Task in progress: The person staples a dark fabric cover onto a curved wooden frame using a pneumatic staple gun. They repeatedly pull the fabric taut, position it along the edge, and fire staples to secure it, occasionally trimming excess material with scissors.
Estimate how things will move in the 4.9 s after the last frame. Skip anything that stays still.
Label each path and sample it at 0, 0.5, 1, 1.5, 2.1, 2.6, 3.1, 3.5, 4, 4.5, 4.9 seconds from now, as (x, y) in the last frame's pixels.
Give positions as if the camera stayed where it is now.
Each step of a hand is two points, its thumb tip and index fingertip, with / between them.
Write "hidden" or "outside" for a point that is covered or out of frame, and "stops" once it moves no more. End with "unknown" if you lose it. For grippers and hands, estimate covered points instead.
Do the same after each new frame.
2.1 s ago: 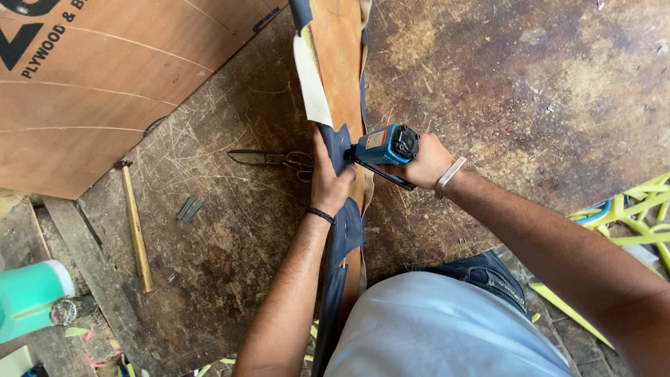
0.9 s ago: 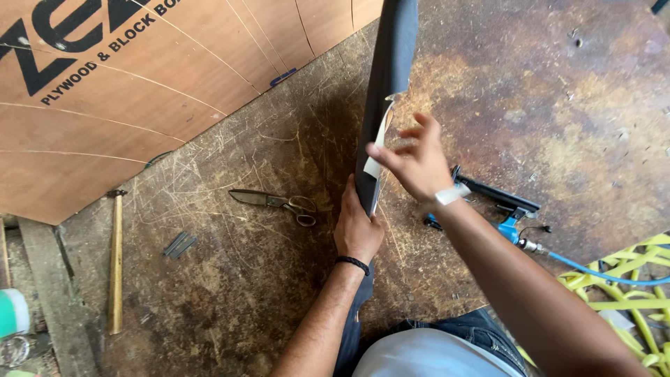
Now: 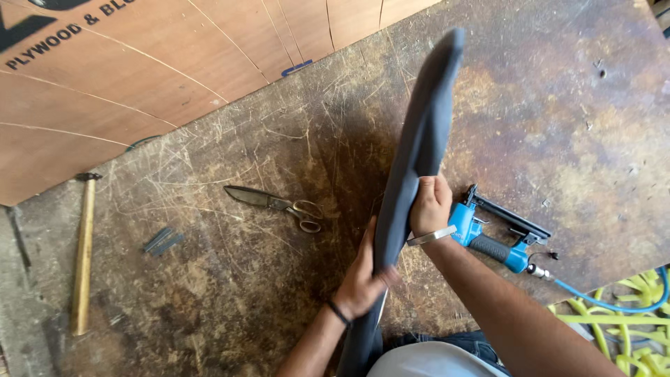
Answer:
curved wooden frame with dark fabric cover: (389, 230) (403, 230) (397, 247) (395, 265) (393, 275) (390, 277) (394, 281) (395, 277) (396, 284) (389, 284) (392, 278)
blue pneumatic staple gun: (492, 232) (492, 232) (492, 232) (492, 232) (459, 205) (439, 196) (446, 204) (464, 214) (433, 210) (419, 226) (472, 224)
left hand: (398, 268)/(370, 213) (453, 166)/(451, 120) (414, 213)/(392, 172) (412, 197)/(386, 149) (400, 201)/(373, 160) (400, 213)/(375, 162) (401, 212)/(381, 163) (403, 212)/(380, 162) (406, 207)/(385, 164) (400, 200)/(380, 166) (409, 202)/(385, 166)
right hand: (431, 166)/(418, 163) (458, 168)/(441, 161) (436, 164)/(424, 165) (421, 173)/(423, 179) (460, 231)/(464, 209) (443, 219)/(445, 192) (444, 225)/(447, 217) (465, 234)/(468, 221) (439, 234)/(442, 217) (430, 255)/(435, 242) (460, 238)/(471, 210)

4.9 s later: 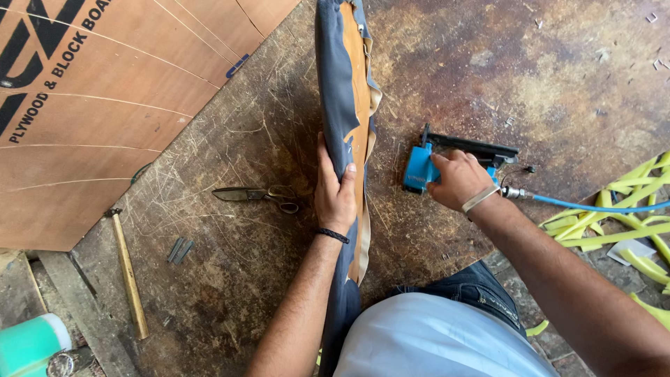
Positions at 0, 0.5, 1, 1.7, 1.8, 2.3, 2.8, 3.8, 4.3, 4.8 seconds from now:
curved wooden frame with dark fabric cover: (352, 239) (346, 225) (325, 203) (315, 186) (310, 187) (324, 217) (338, 226) (344, 225) stops
blue pneumatic staple gun: (445, 165) (438, 165) (438, 165) (438, 165) (438, 165) (455, 168) (442, 155) (401, 92) (402, 110) (406, 125)
left hand: (350, 164)/(319, 136) (357, 166)/(318, 127) (334, 108)/(318, 74) (356, 42)/outside (355, 37)/outside (338, 79)/(296, 31) (341, 78)/(300, 37) (354, 117)/(311, 72) (356, 137)/(316, 96) (364, 138)/(323, 97)
right hand: (425, 182)/(431, 152) (373, 64)/(366, 69) (349, 13)/(348, 37) outside/(370, 10) outside/(367, 9) (418, 189)/(438, 142) (442, 180)/(443, 139) (396, 115)/(391, 94) (398, 136)/(393, 115) (402, 146)/(399, 125)

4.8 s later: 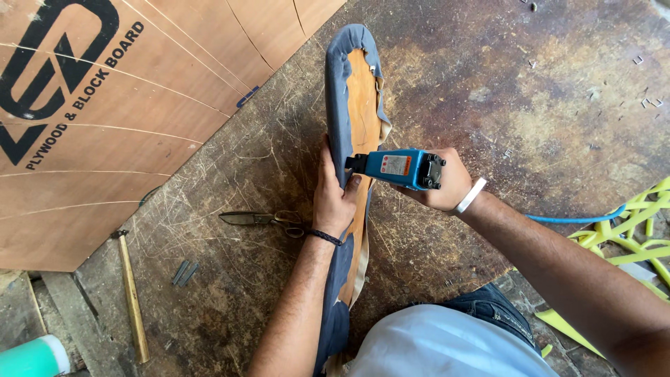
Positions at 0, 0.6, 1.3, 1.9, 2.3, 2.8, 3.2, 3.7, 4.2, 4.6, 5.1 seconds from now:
curved wooden frame with dark fabric cover: (343, 262) (333, 269) (328, 305) (328, 305) (328, 305) (335, 319) (340, 320) (337, 313) (339, 311) (338, 309) (337, 304)
blue pneumatic staple gun: (400, 170) (479, 169) (502, 185) (502, 198) stops
large metal scissors: (264, 219) (264, 219) (264, 219) (266, 194) (362, 214) (417, 237) (418, 248) (415, 240) (418, 236) (418, 216) (291, 174)
left hand: (360, 176)/(323, 138) (332, 242)/(312, 219) (254, 220)/(237, 237) (277, 191)/(268, 201) (356, 240)/(346, 222) (364, 250)/(336, 224) (369, 253)/(342, 226) (369, 256)/(342, 226) (367, 255)/(340, 225) (364, 250)/(338, 221) (362, 252)/(339, 227)
right hand: (396, 187)/(393, 168) (471, 190)/(483, 149) (483, 199)/(486, 185) (369, 251)/(365, 241) (364, 273)/(360, 253) (409, 277)/(430, 287) (416, 278)/(441, 298) (409, 275)/(430, 281) (418, 268)/(431, 266) (408, 261)/(424, 258) (286, 218)/(288, 203)

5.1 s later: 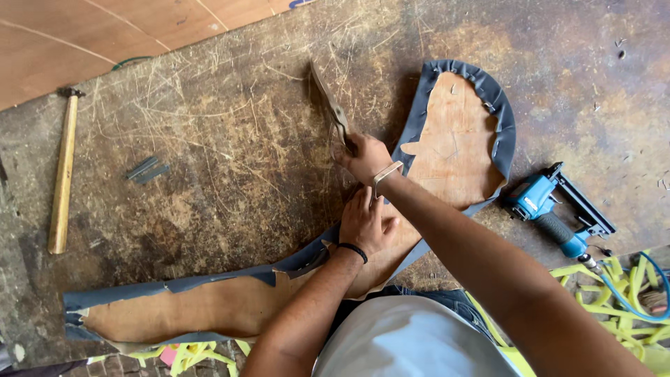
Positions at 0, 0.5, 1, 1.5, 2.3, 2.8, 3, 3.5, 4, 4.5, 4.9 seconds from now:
curved wooden frame with dark fabric cover: (366, 262) (360, 259) (368, 259) (364, 265) (435, 188) (489, 163) (496, 152) (505, 146) (501, 156) (490, 166) (503, 160)
blue pneumatic staple gun: (557, 209) (549, 196) (480, 176) (423, 157) (545, 208) (572, 212) stops
large metal scissors: (338, 115) (338, 93) stops
left hand: (394, 220)/(378, 188) (395, 219)/(379, 179) (400, 216)/(382, 177) (404, 216)/(387, 175) (346, 240)/(329, 218) (361, 203)/(358, 203) (371, 201)/(369, 204) (438, 223)/(423, 236) (446, 233)/(429, 231) (439, 196)/(447, 172) (458, 213)/(462, 171)
right hand: (337, 158)/(340, 143) (526, 233)/(561, 190) (478, 197)/(494, 201) (430, 169)/(449, 175) (516, 214)/(527, 205) (437, 205)/(442, 194) (440, 195)/(444, 190) (478, 198)/(467, 205) (497, 193)/(478, 194) (497, 188)/(478, 188) (466, 194)/(462, 195)

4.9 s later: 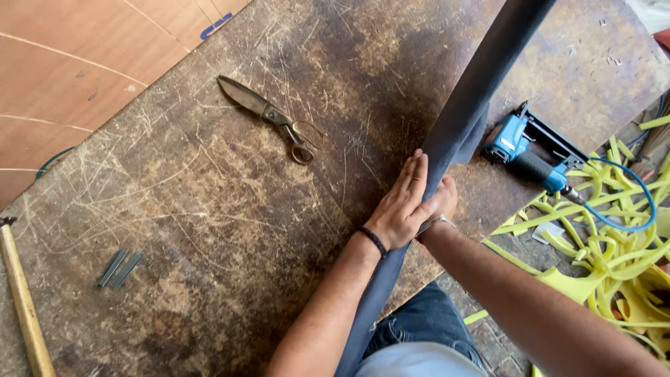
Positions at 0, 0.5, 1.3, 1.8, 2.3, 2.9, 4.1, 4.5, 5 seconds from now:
curved wooden frame with dark fabric cover: (452, 131) (446, 140) (420, 156) (433, 151) (433, 150) (439, 161) (467, 150) (473, 165) (474, 165)
blue pneumatic staple gun: (529, 150) (529, 150) (535, 170) (484, 208) (460, 216) (454, 227) (518, 181) stops
left hand: (433, 196)/(419, 153) (405, 200)/(399, 170) (397, 221)/(384, 170) (402, 218)/(391, 173) (400, 222)/(390, 171) (404, 241)/(397, 189) (441, 205)/(444, 152) (424, 245)/(411, 211) (415, 244)/(409, 209)
right hand: (430, 169)/(426, 170) (435, 163)/(430, 160) (489, 188)/(528, 159) (465, 223)/(479, 217) (445, 230)/(458, 225) (444, 247)/(457, 245) (438, 208)/(424, 214) (463, 214)/(439, 214) (458, 211)/(443, 201)

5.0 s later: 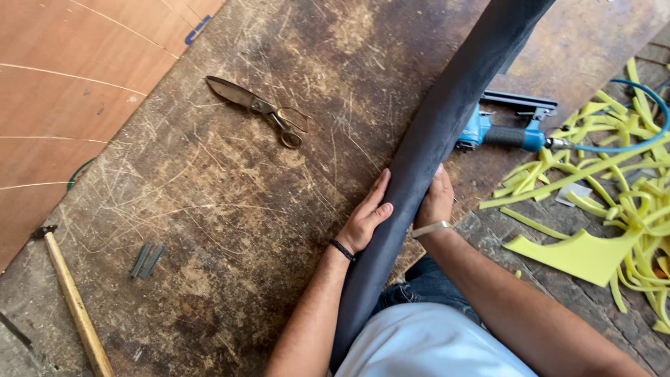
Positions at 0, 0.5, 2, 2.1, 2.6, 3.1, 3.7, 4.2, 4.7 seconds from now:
curved wooden frame with dark fabric cover: (445, 115) (440, 114) (424, 106) (418, 104) (417, 94) (415, 97) (419, 123) (445, 112) (412, 83)
blue pneumatic staple gun: (502, 124) (502, 124) (502, 124) (506, 128) (434, 149) (427, 179) (474, 139) (511, 113) (507, 122)
left hand: (388, 205)/(384, 172) (379, 201)/(380, 172) (394, 186)/(383, 138) (388, 184)/(376, 138) (381, 187)/(367, 145) (387, 194)/(364, 145) (364, 252)/(363, 233) (381, 264)/(370, 229) (380, 220)/(363, 188)
right hand: (437, 167)/(423, 160) (434, 169)/(419, 162) (478, 166)/(502, 109) (487, 151)/(491, 103) (436, 171)/(446, 167) (423, 197)/(438, 195) (468, 161)/(484, 151) (490, 135)/(506, 98) (415, 118)/(402, 105)

